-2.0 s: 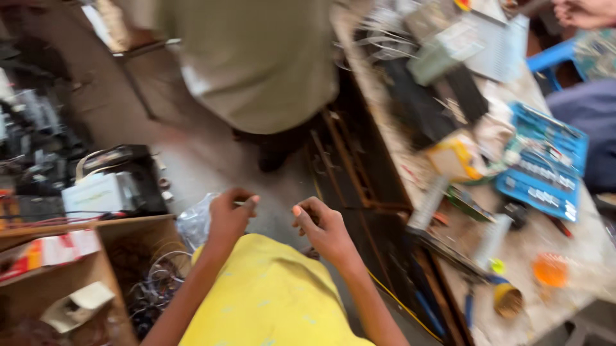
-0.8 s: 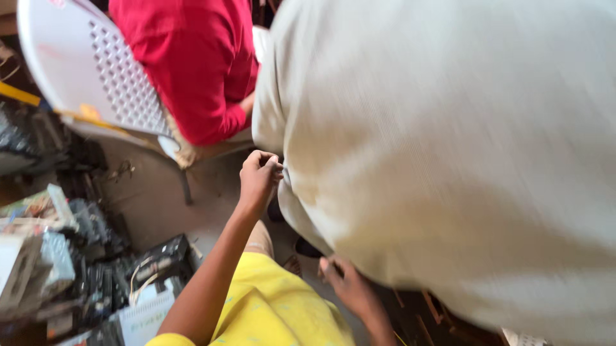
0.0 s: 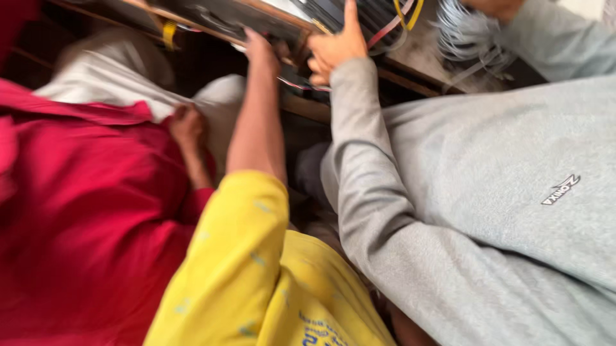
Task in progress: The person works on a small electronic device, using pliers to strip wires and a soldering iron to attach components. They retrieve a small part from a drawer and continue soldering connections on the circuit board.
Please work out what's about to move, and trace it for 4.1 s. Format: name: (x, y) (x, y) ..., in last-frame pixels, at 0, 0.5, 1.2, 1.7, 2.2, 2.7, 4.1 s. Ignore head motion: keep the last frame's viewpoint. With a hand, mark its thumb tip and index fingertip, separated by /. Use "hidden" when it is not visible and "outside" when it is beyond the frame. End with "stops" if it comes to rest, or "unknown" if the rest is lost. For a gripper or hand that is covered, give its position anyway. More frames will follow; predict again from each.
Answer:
red-handled pliers: hidden hidden hidden hidden hidden (365, 283) (530, 200)
wooden tool drawer: (236, 21) (221, 70) (178, 54) (178, 54) hidden hidden hidden
left hand: (256, 14)/(268, 20) (241, 76)/(252, 82) (225, 53)/(220, 54) (261, 48)/(254, 49) (289, 141)/(287, 138) (369, 278)/(385, 274) (538, 179)/(533, 180)
right hand: (366, 44)/(326, 35) (352, 286)/(356, 287) (341, 271)/(347, 268) (267, 75)/(284, 58) (362, 267)/(366, 259) (426, 290)/(422, 283) (527, 214)/(522, 211)

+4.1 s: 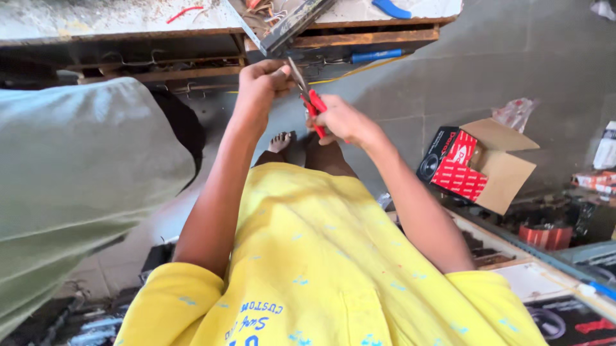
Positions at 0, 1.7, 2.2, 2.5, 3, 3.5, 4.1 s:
red-handled pliers: (310, 100) (358, 183) (382, 137) (416, 102) (420, 105) (390, 64) outside
open car stereo: (274, 21) (274, 21) (274, 21) (274, 21) (274, 21) outside outside
right hand: (309, 121)/(309, 118) (353, 197)/(352, 190) (391, 158)/(376, 150) (417, 114)/(390, 102) (422, 128)/(406, 101) (404, 74)/(385, 73) (385, 10)/outside

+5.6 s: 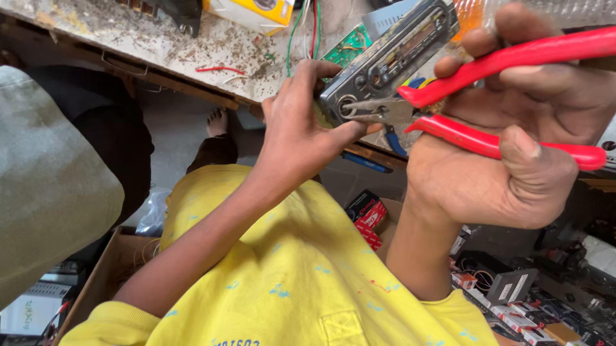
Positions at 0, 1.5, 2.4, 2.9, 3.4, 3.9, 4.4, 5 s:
red-handled pliers: (462, 108) (457, 105) (449, 127) (441, 119) (485, 92) (515, 134) (432, 129) (456, 129)
open car stereo: (385, 62) (394, 50) (393, 51) (389, 55) (386, 41) (386, 48) (390, 53) (389, 58)
left hand: (370, 128)/(333, 72) (353, 122)/(335, 71) (348, 129)/(330, 73) (347, 125)/(328, 73) stops
right hand: (509, 136)/(515, 85) (480, 143)/(486, 105) (476, 137)/(452, 116) (448, 159)/(460, 124) (508, 144)/(451, 115) (551, 176)/(435, 157) (448, 170)/(438, 137) (460, 158)/(489, 98)

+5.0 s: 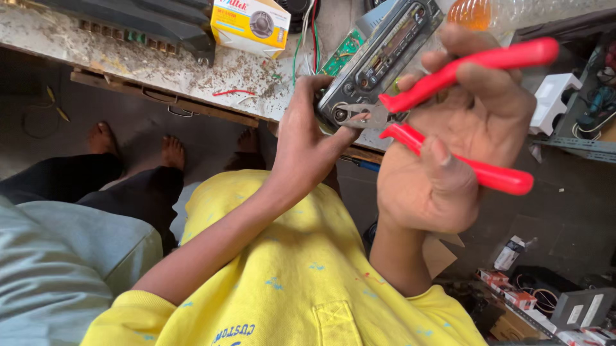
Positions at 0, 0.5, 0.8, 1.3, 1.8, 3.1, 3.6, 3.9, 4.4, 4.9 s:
red-handled pliers: (433, 117) (413, 122) (413, 118) (424, 101) (412, 78) (398, 79) (397, 70) (391, 84) (421, 80) (404, 86)
open car stereo: (377, 62) (378, 55) (375, 49) (374, 43) (350, 91) (339, 79) (329, 90) (331, 80) (347, 75) (349, 74)
left hand: (354, 126)/(328, 82) (354, 125)/(330, 83) (354, 126)/(328, 81) (358, 122)/(325, 75) (344, 115)/(353, 76) (341, 85)/(333, 71) (345, 85)/(348, 65) (342, 71)/(322, 63) (334, 73)/(348, 58) (330, 81)/(336, 68)
right hand: (436, 143)/(463, 86) (407, 152)/(415, 101) (402, 157)/(395, 106) (420, 117)/(405, 97) (450, 72)/outside (437, 50)/(388, 15) (386, 53)/outside (393, 79)/(408, 62) (451, 54)/(459, 2) (404, 102)/(392, 52)

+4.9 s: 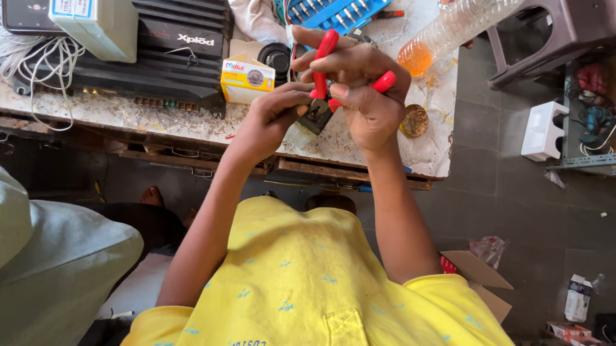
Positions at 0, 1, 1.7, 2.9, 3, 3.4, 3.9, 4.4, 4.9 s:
red-handled pliers: (339, 82) (330, 71) (343, 78) (340, 70) (338, 68) (329, 71) (329, 65) (345, 63) (346, 70)
open car stereo: (320, 104) (309, 107) (315, 100) (309, 109) (309, 110) (311, 106) (312, 107) (309, 115) (322, 96)
left hand: (306, 111)/(309, 102) (306, 111)/(311, 97) (310, 116)/(312, 92) (309, 107)/(311, 85) (309, 108)/(312, 85) (305, 103)/(311, 90) (312, 106)/(312, 93) (314, 112)/(317, 97) (316, 107)/(320, 89)
right hand: (343, 94)/(323, 62) (329, 61)/(318, 33) (376, 68)/(366, 13) (361, 7)/(317, 16) (375, 26)/(347, 3) (366, 40)/(334, 15) (383, 30)/outside (321, 62)/(373, 9) (383, 75)/outside

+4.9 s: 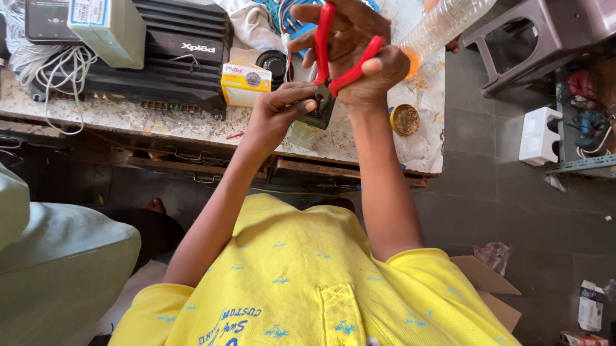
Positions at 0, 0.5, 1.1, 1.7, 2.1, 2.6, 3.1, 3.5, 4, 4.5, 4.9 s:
red-handled pliers: (337, 65) (337, 68) (348, 73) (359, 63) (425, 50) (466, 142) (388, 97) (371, 87) (377, 74) stops
open car stereo: (318, 96) (316, 104) (315, 113) (327, 81) (327, 81) (327, 81) (327, 81) (327, 81) (320, 78) (319, 76) (326, 73)
left hand: (312, 108)/(316, 91) (314, 108)/(315, 97) (320, 122)/(323, 104) (298, 100)/(300, 87) (334, 103)/(347, 100) (341, 145)/(347, 136) (323, 190)/(324, 176) (265, 163)/(265, 161) (291, 126)/(300, 135) (309, 135)/(313, 125) (296, 123)/(296, 121)
right hand: (370, 68)/outside (351, 43)/(345, 40) (357, 48)/(338, 60) (371, 46)/(369, 23) (463, 31)/(453, 38) (444, 147)/(451, 149) (382, 106)/(383, 96) (358, 93)/(359, 78) (318, 138)/(314, 115) (323, 145)/(323, 133) (330, 144)/(329, 127)

